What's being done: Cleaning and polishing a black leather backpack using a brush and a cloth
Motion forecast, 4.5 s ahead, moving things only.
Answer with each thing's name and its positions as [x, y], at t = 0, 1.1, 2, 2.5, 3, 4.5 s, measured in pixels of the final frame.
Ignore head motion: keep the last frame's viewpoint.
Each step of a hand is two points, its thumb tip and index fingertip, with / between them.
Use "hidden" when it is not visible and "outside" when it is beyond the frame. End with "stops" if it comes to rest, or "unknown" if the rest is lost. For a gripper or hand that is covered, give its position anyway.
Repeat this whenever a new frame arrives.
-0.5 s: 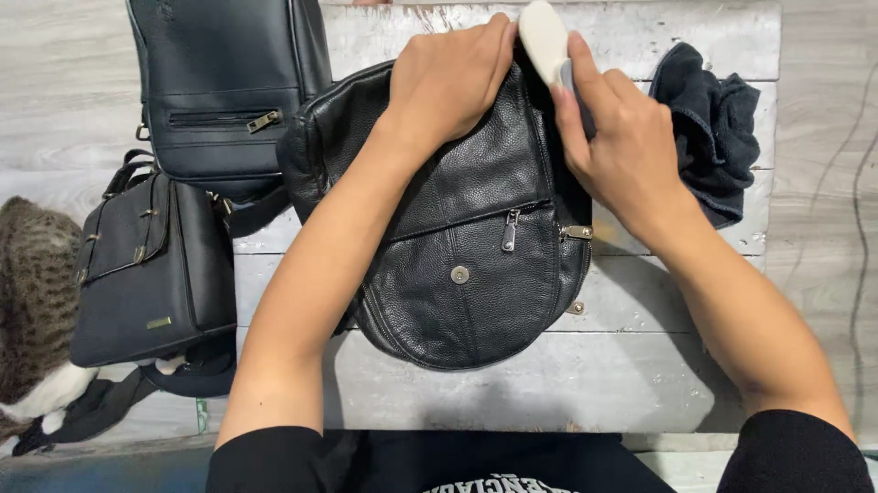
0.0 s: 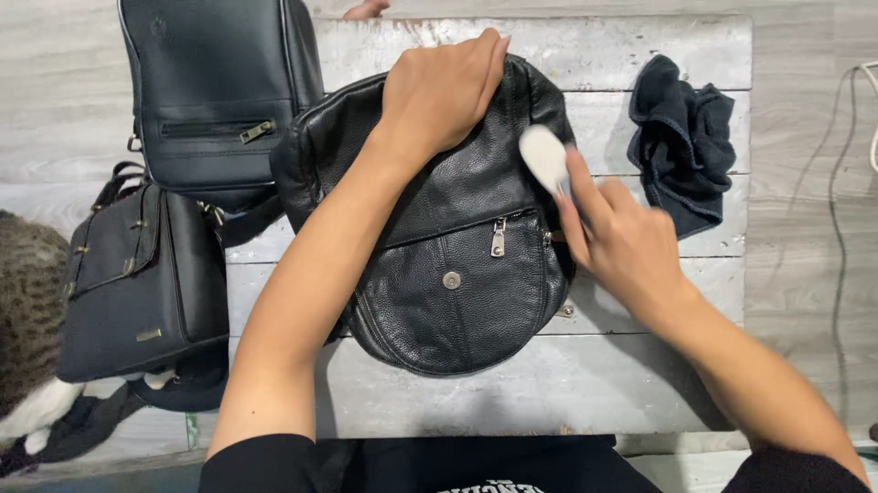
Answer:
white and grey brush: [565, 196] [619, 179] [621, 166] stops
dark blue cloth: [682, 144] [682, 144] [559, 92] [537, 135] [548, 190] [734, 145]
right hand: [560, 201]/[571, 151] [607, 194]/[631, 149] [563, 82]/[555, 35] [545, 168]/[531, 118] [539, 224]/[543, 192] [756, 142]/[732, 102]

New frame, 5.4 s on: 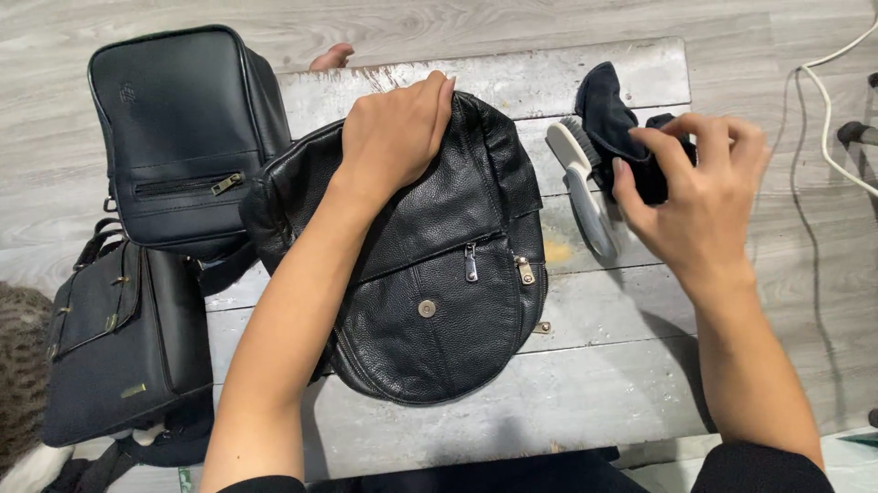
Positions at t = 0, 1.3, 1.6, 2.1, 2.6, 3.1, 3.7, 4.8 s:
black leather backpack: [412, 246] [407, 257] [423, 248] [431, 147] [418, 154] [417, 157] [419, 158] [440, 135]
white and grey brush: [580, 189] [595, 163] [617, 157] [655, 146] [610, 183] [603, 178] [613, 169] [644, 154]
left hand: [450, 87]/[431, 107] [459, 159]/[424, 118] [493, 120]/[457, 109] [306, 37]/[321, 43] [280, 167]/[282, 159] [374, 219]/[419, 195] [429, 244]/[447, 234] [502, 325]/[507, 198]
right hand: [622, 156]/[638, 131] [593, 187]/[587, 189] [598, 183]/[616, 192] [636, 173]/[649, 186] [592, 208]/[612, 207] [591, 201]/[601, 204] [600, 194]/[608, 199] [624, 180]/[635, 187]

